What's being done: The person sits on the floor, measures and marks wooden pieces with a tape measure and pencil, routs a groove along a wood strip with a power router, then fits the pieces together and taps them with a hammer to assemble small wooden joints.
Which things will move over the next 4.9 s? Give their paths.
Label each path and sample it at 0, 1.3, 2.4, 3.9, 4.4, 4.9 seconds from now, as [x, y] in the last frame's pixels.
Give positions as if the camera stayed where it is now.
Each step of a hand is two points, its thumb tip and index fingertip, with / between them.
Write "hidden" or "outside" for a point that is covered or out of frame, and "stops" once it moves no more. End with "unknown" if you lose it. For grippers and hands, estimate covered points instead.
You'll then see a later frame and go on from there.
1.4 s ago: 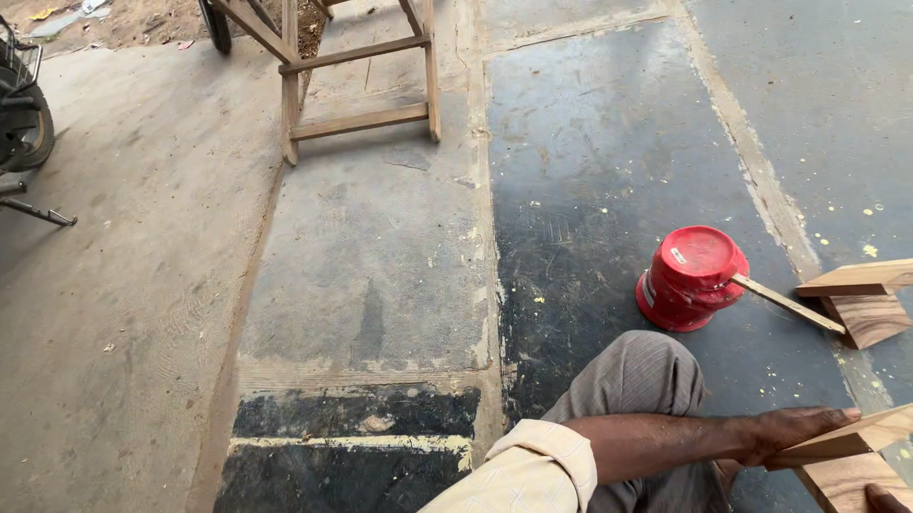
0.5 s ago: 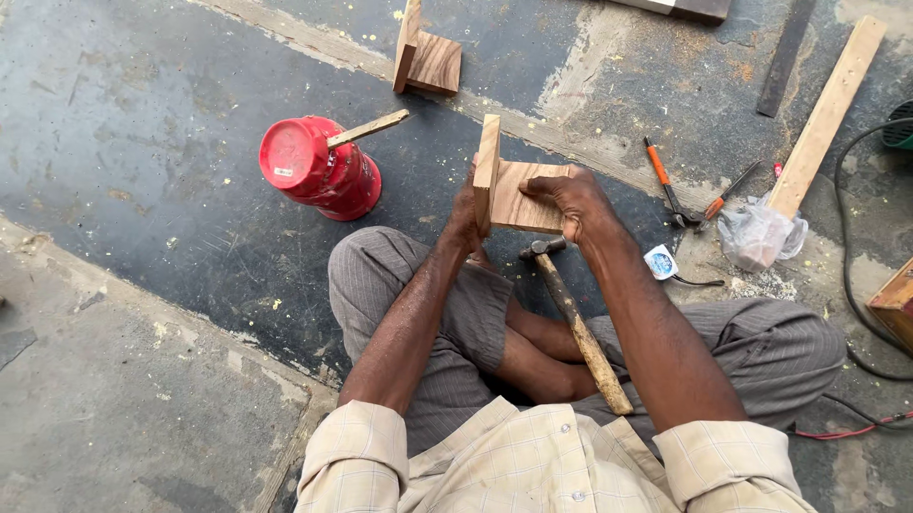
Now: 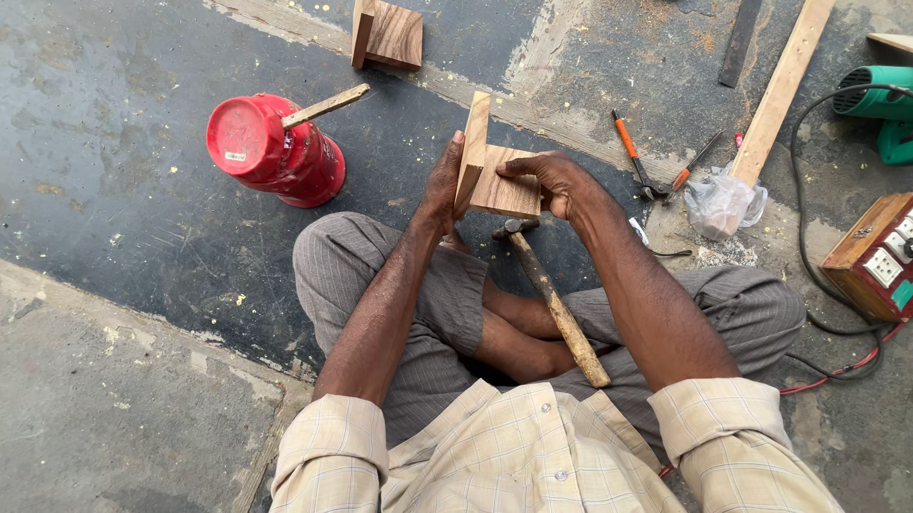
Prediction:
light wooden board: [472, 152] [482, 149] [509, 139] [514, 143] [504, 156] [493, 160]
dark-grained wooden block: [508, 182] hidden [481, 183] hidden hidden hidden
wooden-handled hammer: [553, 299] [553, 299] [557, 303] [554, 345] [564, 359] [564, 359]
long pale wood strip: [778, 100] [778, 100] [778, 100] [778, 100] [778, 100] [779, 121]
left hand: [455, 140]/[471, 143] [475, 131]/[451, 124] [490, 112]/[471, 109] [496, 117]/[476, 113] [487, 131]/[469, 126] [476, 135]/[458, 132]
right hand: [503, 169]/[509, 173] [458, 164]/[460, 143] [500, 232]/[519, 195] [523, 303]/[516, 285] [655, 279]/[653, 262] [701, 229]/[713, 217]

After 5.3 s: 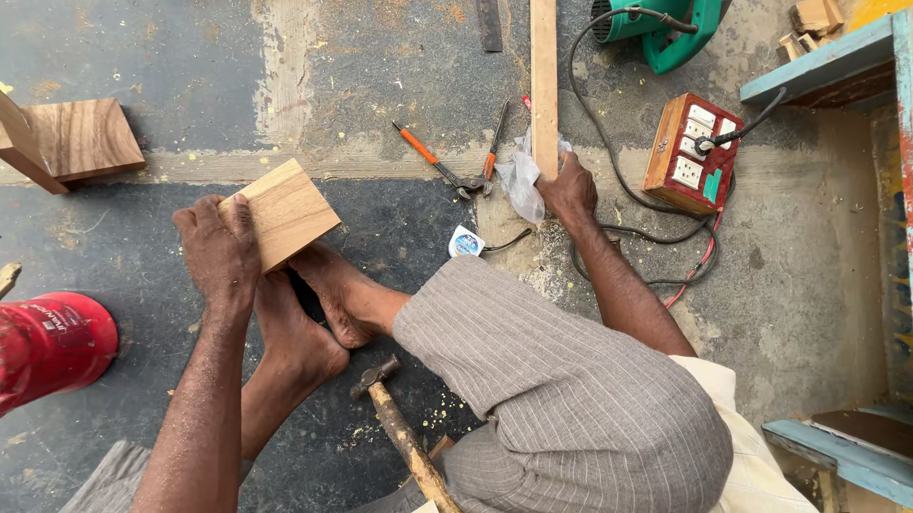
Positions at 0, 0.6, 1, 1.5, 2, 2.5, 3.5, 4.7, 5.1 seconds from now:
light wooden board: [281, 215] [280, 216] [291, 208] [296, 177] [295, 174] [295, 181] [291, 178] [276, 188] [277, 187]
long pale wood strip: [544, 88] [552, 59] stops
clear plastic bag: [525, 180] [533, 171] [531, 166] [523, 159] [523, 166] stops
small metal nail: hidden hidden hidden hidden hidden [420, 135] [271, 187] [260, 213] [264, 212]
left hand: [242, 200]/[220, 202] [240, 199]/[217, 202] [247, 194]/[227, 196] [254, 161]/[233, 163] [253, 158]/[232, 159] [250, 166]/[227, 161] [276, 181]/[269, 174] [271, 211]/[267, 207] [272, 212]/[269, 208]
right hand: [538, 171]/[565, 153] [542, 168]/[548, 166] [547, 160]/[550, 158] [537, 139]/[547, 139] [566, 127]/[574, 121] [454, 138]/[453, 132] [288, 178]/[287, 182] [285, 203]/[312, 160] [285, 202]/[313, 158]

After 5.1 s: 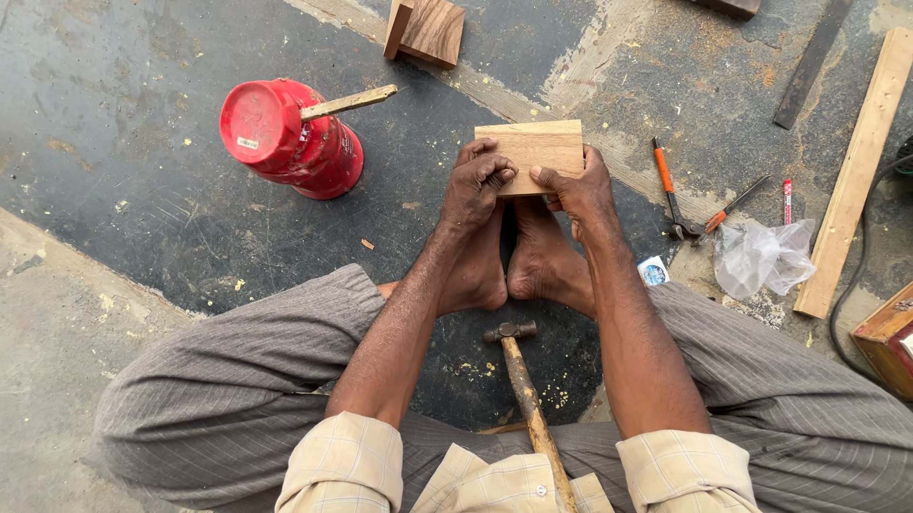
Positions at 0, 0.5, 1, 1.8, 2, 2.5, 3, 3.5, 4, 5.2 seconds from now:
wooden-handled hammer: [532, 413] [532, 413] [532, 413] [546, 215] [549, 212] [558, 209] [553, 214] [578, 366] [560, 397] [560, 397]
left hand: [511, 173]/[511, 169] [511, 174]/[512, 169] [516, 180]/[519, 172] [516, 180]/[525, 168] [518, 182]/[526, 173] [518, 180]/[523, 175] [521, 179]/[525, 170] [510, 187]/[512, 134] [515, 167]/[503, 131] [528, 140]/[505, 126]
right hand: [533, 172]/[567, 150] [532, 173]/[567, 151] [530, 320]/[564, 293] [565, 248]/[578, 200] [566, 244]/[582, 201] [572, 241]/[588, 198] [575, 239]/[584, 195] [562, 346]/[574, 312] [531, 240]/[541, 208] [512, 223]/[513, 204]

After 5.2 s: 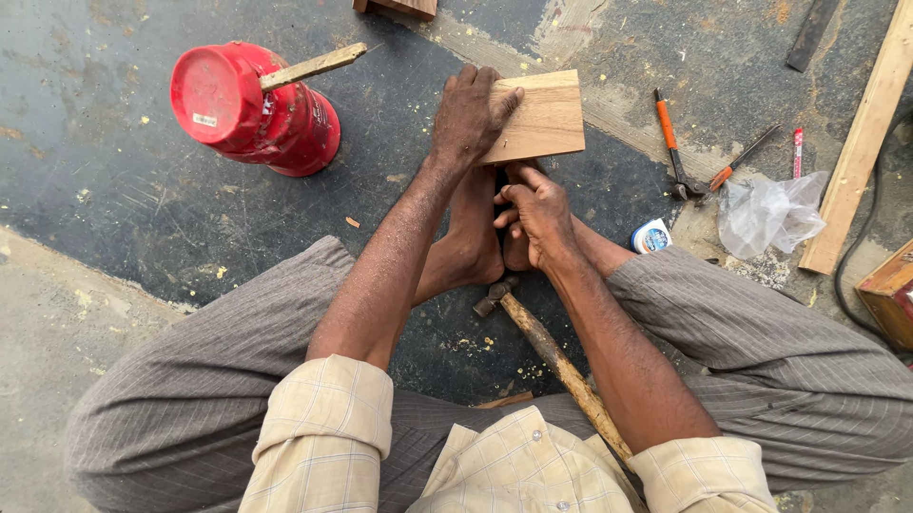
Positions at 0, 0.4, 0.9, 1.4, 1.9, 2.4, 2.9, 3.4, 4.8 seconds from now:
light wooden board: [532, 117] [534, 115] [536, 114] [540, 110] [541, 116] [537, 113] [535, 113] [537, 112] [485, 87]
wooden-handled hammer: [558, 368] [558, 368] [558, 368] [616, 193] [604, 150] [600, 155] [596, 179] [595, 194] [654, 249]
left hand: [520, 95]/[495, 80] [525, 93]/[496, 80] [524, 88]/[498, 79] [526, 81]/[501, 77] [526, 82]/[500, 78] [523, 83]/[499, 77] [522, 83]/[499, 80] [522, 83]/[499, 80] [438, 55]/[449, 90]
right hand: [506, 188]/[506, 167] [505, 165]/[509, 175] [516, 224]/[533, 233] [601, 230]/[611, 168] [590, 176]/[599, 130] [588, 186]/[594, 139] [581, 193]/[582, 148] [582, 196]/[580, 153] [563, 246]/[611, 117]

